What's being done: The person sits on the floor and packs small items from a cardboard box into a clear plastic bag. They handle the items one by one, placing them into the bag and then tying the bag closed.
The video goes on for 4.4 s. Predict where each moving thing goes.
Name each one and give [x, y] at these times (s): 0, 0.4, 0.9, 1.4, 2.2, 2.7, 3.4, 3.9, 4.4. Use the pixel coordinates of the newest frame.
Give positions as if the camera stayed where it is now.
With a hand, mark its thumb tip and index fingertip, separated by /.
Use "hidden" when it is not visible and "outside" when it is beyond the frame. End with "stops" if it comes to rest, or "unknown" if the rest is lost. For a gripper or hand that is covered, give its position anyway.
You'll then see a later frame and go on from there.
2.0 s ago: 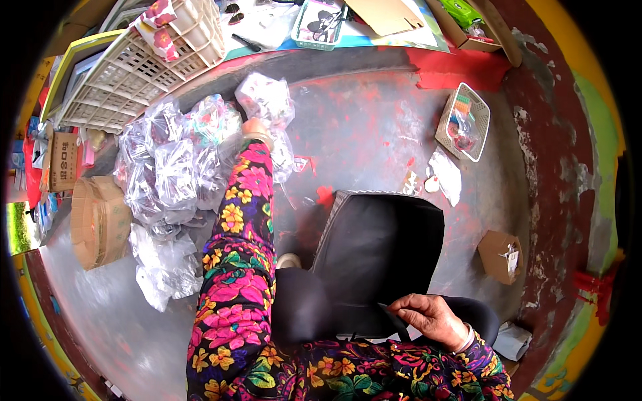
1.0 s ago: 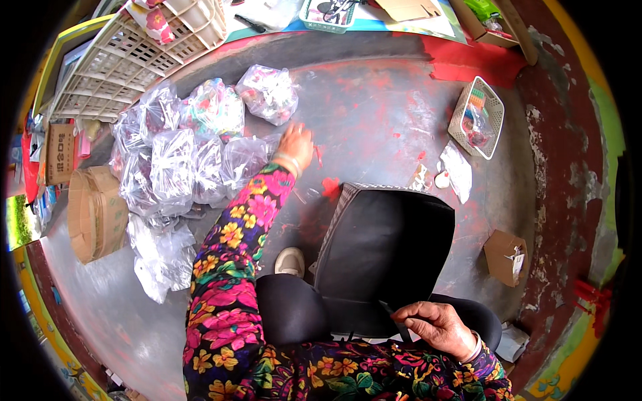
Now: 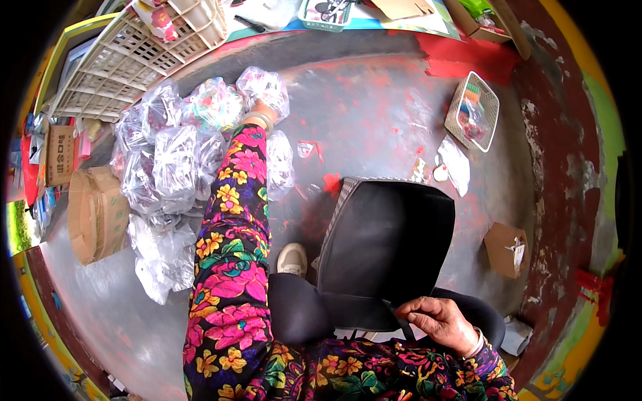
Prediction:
black fabric storage bin: [386, 251] [387, 262] [394, 268] [384, 229] [594, 270] [530, 308] [440, 312] [478, 321] [490, 327]
tied plastic bag of colorful items: [263, 92] [262, 108] stops
left hand: [270, 111]/[257, 101] [321, 142]/[311, 142] [327, 233]/[310, 226] [297, 199]/[293, 198] [495, 192]/[487, 186] [488, 323]/[490, 298] [465, 347]/[470, 335] [406, 309]/[414, 292] [198, 304]/[189, 282]
right hand: [413, 315]/[406, 311] [432, 306]/[432, 300] [491, 330]/[494, 327] [446, 350]/[434, 342] [509, 348]/[504, 312] [465, 343]/[469, 343] [419, 365]/[425, 361] [439, 338]/[438, 333] [500, 255]/[489, 256]

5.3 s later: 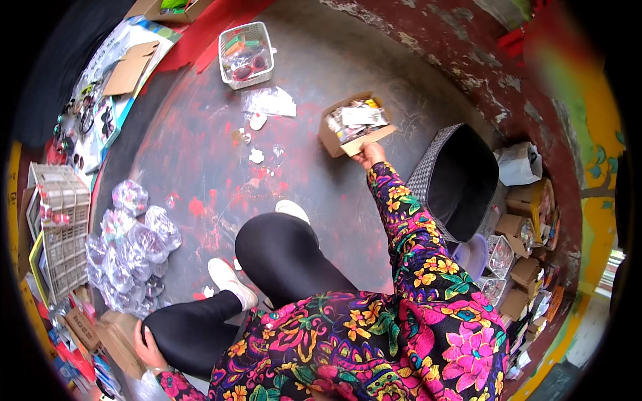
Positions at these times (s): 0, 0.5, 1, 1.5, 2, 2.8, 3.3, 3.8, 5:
small cardboard box of items: [355, 124] [239, 182] [260, 179] [262, 179] [239, 205] [225, 212] stops
long white packaged card: [361, 116] [230, 177] [203, 231] stops
left hand: [144, 330]/[140, 322] [153, 329]/[146, 321] [159, 335]/[150, 326] [158, 340]/[150, 331] [158, 340]/[150, 331] [154, 297]/[146, 291] [194, 312]/[201, 311] [215, 302]/[215, 301] [214, 307]/[217, 304]
right hand: [361, 148]/[359, 141] [269, 186]/[261, 180] [290, 176]/[283, 170] [279, 184]/[280, 175] [258, 203]/[257, 194] [205, 197]/[200, 186] [206, 225]/[205, 220] [205, 235]/[206, 230] [205, 247]/[208, 244]

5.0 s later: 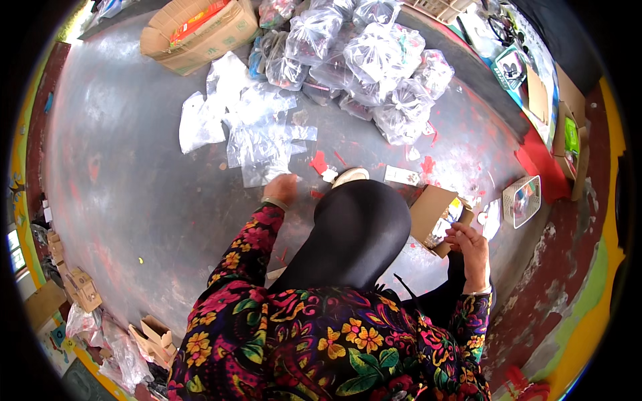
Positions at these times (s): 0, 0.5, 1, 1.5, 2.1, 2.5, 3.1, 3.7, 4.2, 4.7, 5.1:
clear plastic bag: [263, 160] [277, 166] [281, 182] [510, 314] [481, 216] [476, 226] [483, 214] [483, 211] [496, 255] [466, 251] [456, 258]
left hand: [293, 179]/[293, 180] [249, 129]/[255, 125] [291, 104]/[295, 107] [569, 276]/[554, 269] [534, 167]/[530, 153] [487, 232]/[488, 211] [457, 166]/[458, 157] [243, 86]/[243, 84] [485, 183]/[472, 167] [479, 244]/[478, 242] [465, 246]/[463, 247]
right hand: [461, 233]/[454, 227] [455, 237]/[449, 229] [452, 232]/[455, 216] [472, 246]/[513, 199] [511, 219]/[504, 215] [498, 221]/[495, 219] [504, 219]/[503, 218] [515, 208]/[508, 209] [514, 254]/[504, 252] [511, 238]/[502, 232] [514, 249]/[507, 242]

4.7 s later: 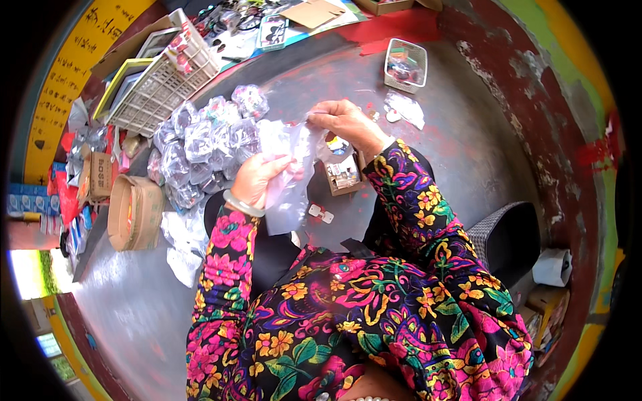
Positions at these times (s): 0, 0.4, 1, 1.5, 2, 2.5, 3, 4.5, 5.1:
clear plastic bag: [289, 172] [290, 185] [275, 202] [295, 202] [313, 170] [315, 173] [312, 176] [303, 170] [296, 160]
left hand: [284, 159]/[292, 157] [278, 173]/[284, 174] [267, 192]/[279, 170] [265, 173]/[267, 148] [291, 163]/[294, 164] [286, 161]/[290, 161] [295, 165]/[297, 165] [278, 170]/[274, 161] [253, 165]/[252, 163]
right hand: [310, 118]/[308, 125] [340, 113]/[334, 118] [439, 129]/[440, 134] [317, 170]/[317, 171] [301, 158]/[312, 159] [309, 153]/[309, 162] [307, 168]/[313, 173] [328, 151]/[322, 148] [350, 137]/[349, 134]

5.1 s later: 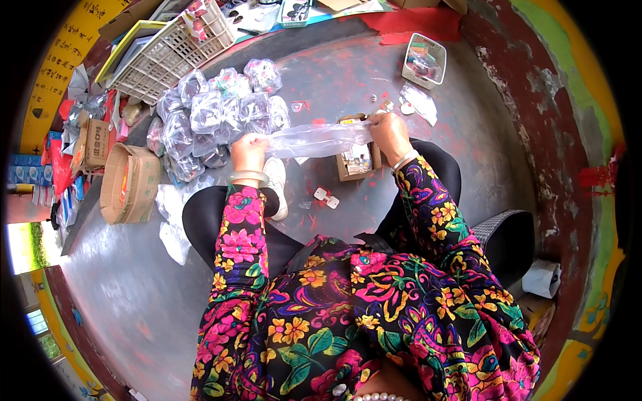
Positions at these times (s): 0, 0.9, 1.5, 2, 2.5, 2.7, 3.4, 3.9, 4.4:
clear plastic bag: [316, 140] [322, 162] [288, 68] [295, 157] [307, 152] [312, 150] [310, 159] [302, 167] [320, 149]
small white packet: hidden hidden hidden hidden hidden [366, 162] [316, 159] hidden hidden
left hand: [269, 141]/[268, 139] [280, 159]/[281, 163] [250, 126]/[250, 129] [259, 137]/[264, 151] [265, 139]/[274, 152] [265, 138]/[274, 150] [288, 143]/[296, 156] [285, 146]/[293, 157] [284, 146]/[295, 151]
right hand: [374, 125]/[373, 122] [352, 165]/[350, 164] [357, 101]/[353, 97] [360, 140]/[360, 139] [359, 153]/[363, 154] [366, 152]/[367, 152] [322, 159]/[321, 162] [383, 133]/[382, 132] [370, 166]/[376, 160]

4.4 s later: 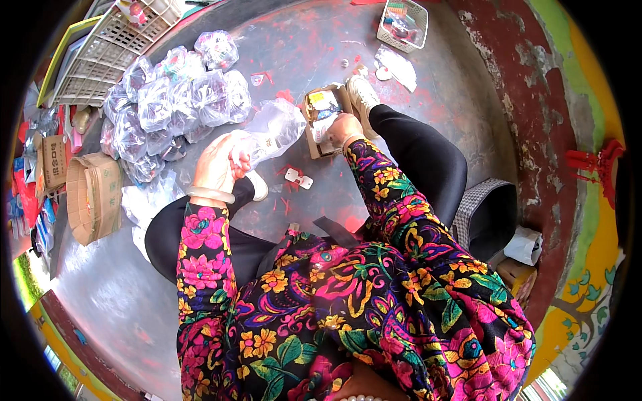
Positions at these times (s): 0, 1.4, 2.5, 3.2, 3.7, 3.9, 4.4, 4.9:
right hand: [333, 133]/[339, 126] [341, 106]/[338, 105] [328, 97]/[324, 98] [276, 116]/[271, 108] [324, 111]/[332, 114] [328, 121]/[330, 121] [320, 112]/[325, 112] [327, 109]/[331, 99]

